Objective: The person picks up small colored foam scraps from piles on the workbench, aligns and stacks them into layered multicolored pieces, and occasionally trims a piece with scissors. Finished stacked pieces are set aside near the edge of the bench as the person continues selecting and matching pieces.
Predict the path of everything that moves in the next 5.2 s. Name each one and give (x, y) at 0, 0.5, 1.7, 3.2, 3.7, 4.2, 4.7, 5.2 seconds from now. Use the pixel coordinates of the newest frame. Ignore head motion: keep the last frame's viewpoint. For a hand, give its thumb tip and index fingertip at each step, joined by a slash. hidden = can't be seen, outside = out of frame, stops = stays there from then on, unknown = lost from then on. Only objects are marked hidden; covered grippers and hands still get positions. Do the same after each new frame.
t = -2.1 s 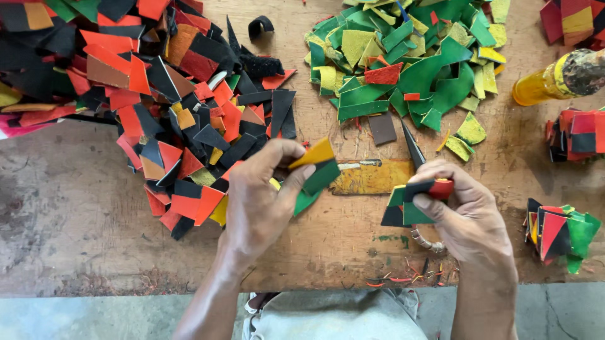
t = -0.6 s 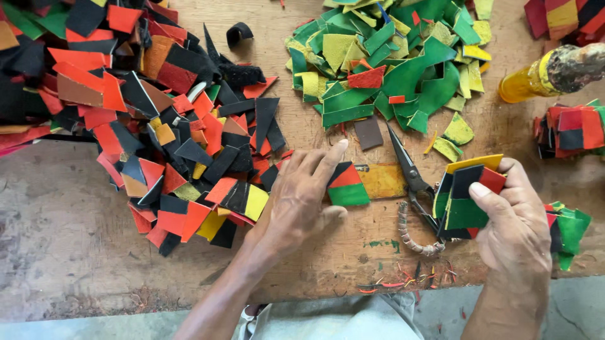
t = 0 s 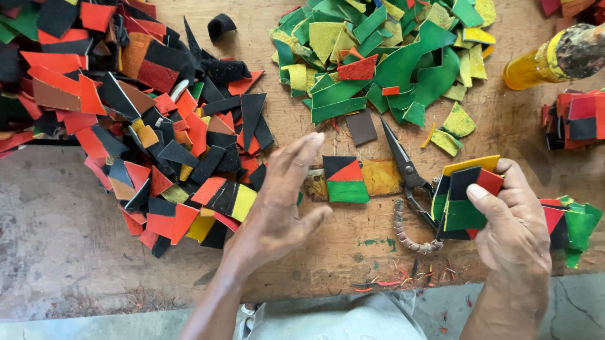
stack of multicolored patchwork pieces: (466, 199) (417, 210) outside hidden hidden hidden hidden hidden
yellow, black and green piece: (471, 165) (415, 180) hidden hidden hidden hidden hidden hidden
green and black piece with red triangle: (345, 179) (346, 182) (322, 200) (347, 221) (349, 218) (345, 221) (354, 209) (352, 216)
left hand: (327, 212)/(318, 135) (340, 187)/(332, 154) (301, 197)/(304, 180) (336, 203)/(340, 200) (334, 203)/(339, 200) (334, 204)/(336, 206) (335, 192)/(342, 194) (338, 200)/(345, 196)
right hand: (476, 190)/(476, 166) (421, 202)/(429, 172) outside (347, 205)/(352, 201) (349, 202)/(353, 199) (342, 206)/(348, 200) (358, 193)/(355, 191) (350, 203)/(355, 195)

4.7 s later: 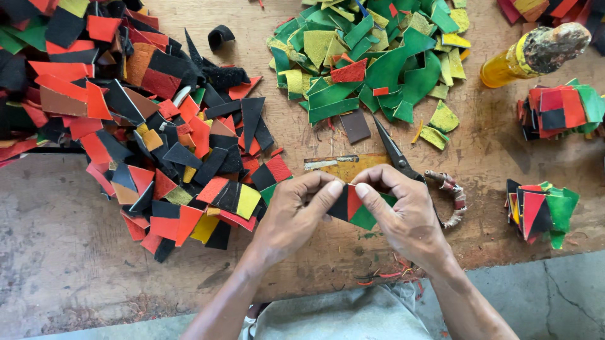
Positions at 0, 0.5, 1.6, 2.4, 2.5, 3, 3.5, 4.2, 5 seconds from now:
green and black piece with red triangle: (354, 205) (354, 211) (364, 232) (350, 190) (365, 178) (359, 209) (359, 189) hidden hidden
green piece with black and red squares: (272, 177) (272, 177) (272, 177) (282, 186) (290, 180) (344, 232) (329, 198) hidden hidden
green-black-red striped piece with yellow back: (230, 196) (230, 196) (230, 196) (230, 196) (230, 196) (230, 196) (228, 190) (328, 149) (351, 150)
red, yellow and black piece: hidden hidden hidden hidden hidden hidden hidden (322, 213) (306, 215)
crimson, black and tan piece: hidden hidden hidden hidden hidden hidden hidden (315, 163) (298, 163)
left hand: (338, 188)/(343, 190) (341, 196)/(346, 192) (351, 213)/(344, 211) (279, 185)/(273, 165) (280, 179)/(278, 163) (340, 192)/(348, 183) (231, 203)/(233, 177) (316, 161)/(316, 151) (294, 164)/(296, 153)
right hand: (359, 187)/(356, 186) (353, 195)/(356, 189) (358, 215)/(356, 202) (369, 201)/(366, 174) (379, 192)/(382, 166) (371, 210)/(371, 186) (366, 197)/(360, 179) (465, 132)/(476, 93) (375, 153)/(367, 143)

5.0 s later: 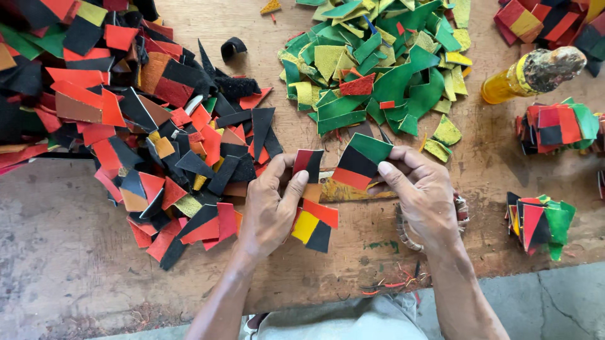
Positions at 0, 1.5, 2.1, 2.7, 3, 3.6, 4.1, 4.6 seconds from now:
green-black-red striped piece with yellow back: (360, 161) (339, 163) (339, 163) (339, 163) (339, 163) (339, 163) (339, 163) (351, 171)
red, yellow and black piece: (315, 225) (329, 222) (339, 221) (353, 221) (326, 232) (311, 224) stops
crimson, black and tan piece: (308, 173) (313, 174) (261, 171) (280, 146) stops
left hand: (305, 174)/(306, 163) (304, 178)/(303, 165) (280, 151)/(267, 159) (320, 217)/(313, 211) (247, 190)/(239, 173) (273, 225)/(280, 212) (309, 205)/(304, 196) (331, 179)/(342, 153)
right hand: (383, 164)/(375, 155) (325, 226)/(324, 203) (331, 214)/(334, 209) (347, 208)/(351, 201) (327, 239)/(331, 211) (362, 209)/(370, 180) (364, 217)/(372, 194) (392, 207)/(414, 167)

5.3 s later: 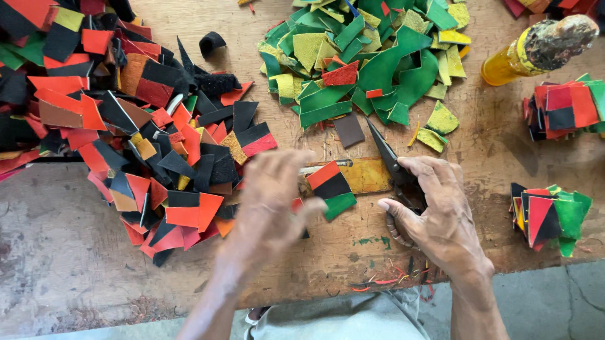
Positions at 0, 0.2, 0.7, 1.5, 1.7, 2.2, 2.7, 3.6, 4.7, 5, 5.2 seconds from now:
scissors with wrapped handles: (401, 177) (401, 177) (404, 181) (454, 192) (449, 196) (378, 211) (354, 214) (358, 213) (357, 210) (364, 211) (365, 208)
green-black-red striped piece with yellow back: (332, 190) (336, 189) (343, 176) (342, 180) (325, 169) (300, 144) (303, 136) (306, 139) (314, 140) (326, 152) (326, 153)
left hand: (318, 204)/(306, 152) (340, 223)/(335, 151) (341, 202)/(337, 157) (328, 199)/(334, 190) (315, 192)/(316, 181) (313, 172)/(305, 141) (325, 160)/(314, 123) (329, 161)/(317, 127) (335, 163)/(325, 128) (345, 178)/(338, 142) (346, 178)/(340, 143)
right hand: (381, 205)/(403, 160) (383, 204)/(404, 159) (412, 222)/(432, 190) (436, 245)/(438, 216) (416, 247)/(419, 229) (363, 247)/(359, 224) (340, 250)/(343, 233) (342, 236)/(349, 232) (343, 223)/(347, 227) (346, 220)/(352, 222) (349, 218)/(352, 221)

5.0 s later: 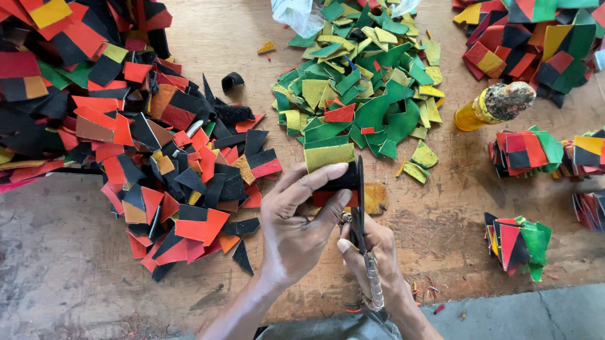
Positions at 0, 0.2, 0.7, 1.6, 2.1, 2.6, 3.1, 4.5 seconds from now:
scissors with wrapped handles: (359, 231) (360, 230) (356, 228) (359, 235) (379, 215) (379, 215) (374, 218) (355, 232)
green-black-red striped piece with yellow back: (332, 173) (332, 174) (330, 176) (333, 196) (309, 202) (329, 176) (317, 167) (317, 177)
left hand: (347, 196)/(343, 166) (347, 197)/(343, 167) (346, 199)/(334, 154) (347, 215)/(339, 174) (326, 202)/(322, 195) (323, 185)/(321, 168) (325, 185)/(316, 157) (305, 197)/(324, 179)
right hand: (342, 242)/(348, 244) (344, 240)/(348, 243) (342, 236)/(343, 244) (343, 239)/(346, 253) (362, 229)/(354, 235) (361, 225)/(356, 234) (357, 234)/(358, 244) (341, 258)/(339, 251)

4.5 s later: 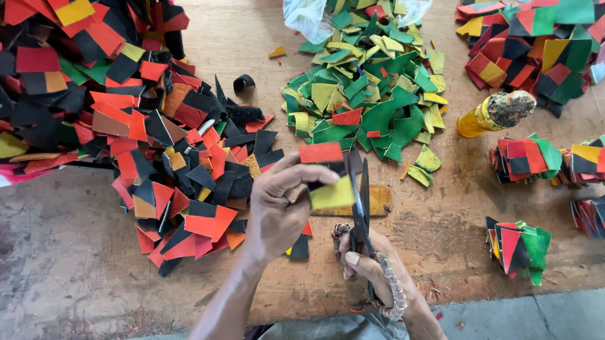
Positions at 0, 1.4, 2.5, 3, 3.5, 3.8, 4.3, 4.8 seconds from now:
scissors with wrapped handles: (361, 231) (352, 231) (374, 228) (392, 242) (393, 268) (393, 268) (374, 218) (407, 217)
green-black-red striped piece with yellow back: (327, 176) (321, 176) (321, 194) (330, 197) (350, 215) (420, 175) hidden hidden
red, yellow and black piece: (300, 242) (300, 242) (300, 242) (300, 242) (300, 242) (300, 242) (295, 230) (339, 195)
left hand: (314, 195)/(335, 177) (336, 187)/(331, 161) (335, 196)/(328, 182) (339, 215)/(337, 207) (330, 224)/(359, 211) (313, 198)/(323, 177) (289, 236)/(284, 217) (339, 231)/(340, 162)
right hand: (347, 257)/(344, 251) (338, 246)/(341, 250) (361, 247)/(366, 251) (393, 272)/(414, 250) (368, 222)/(365, 212) (433, 183)/(440, 165) (365, 228)/(376, 192) (397, 215)/(411, 192)

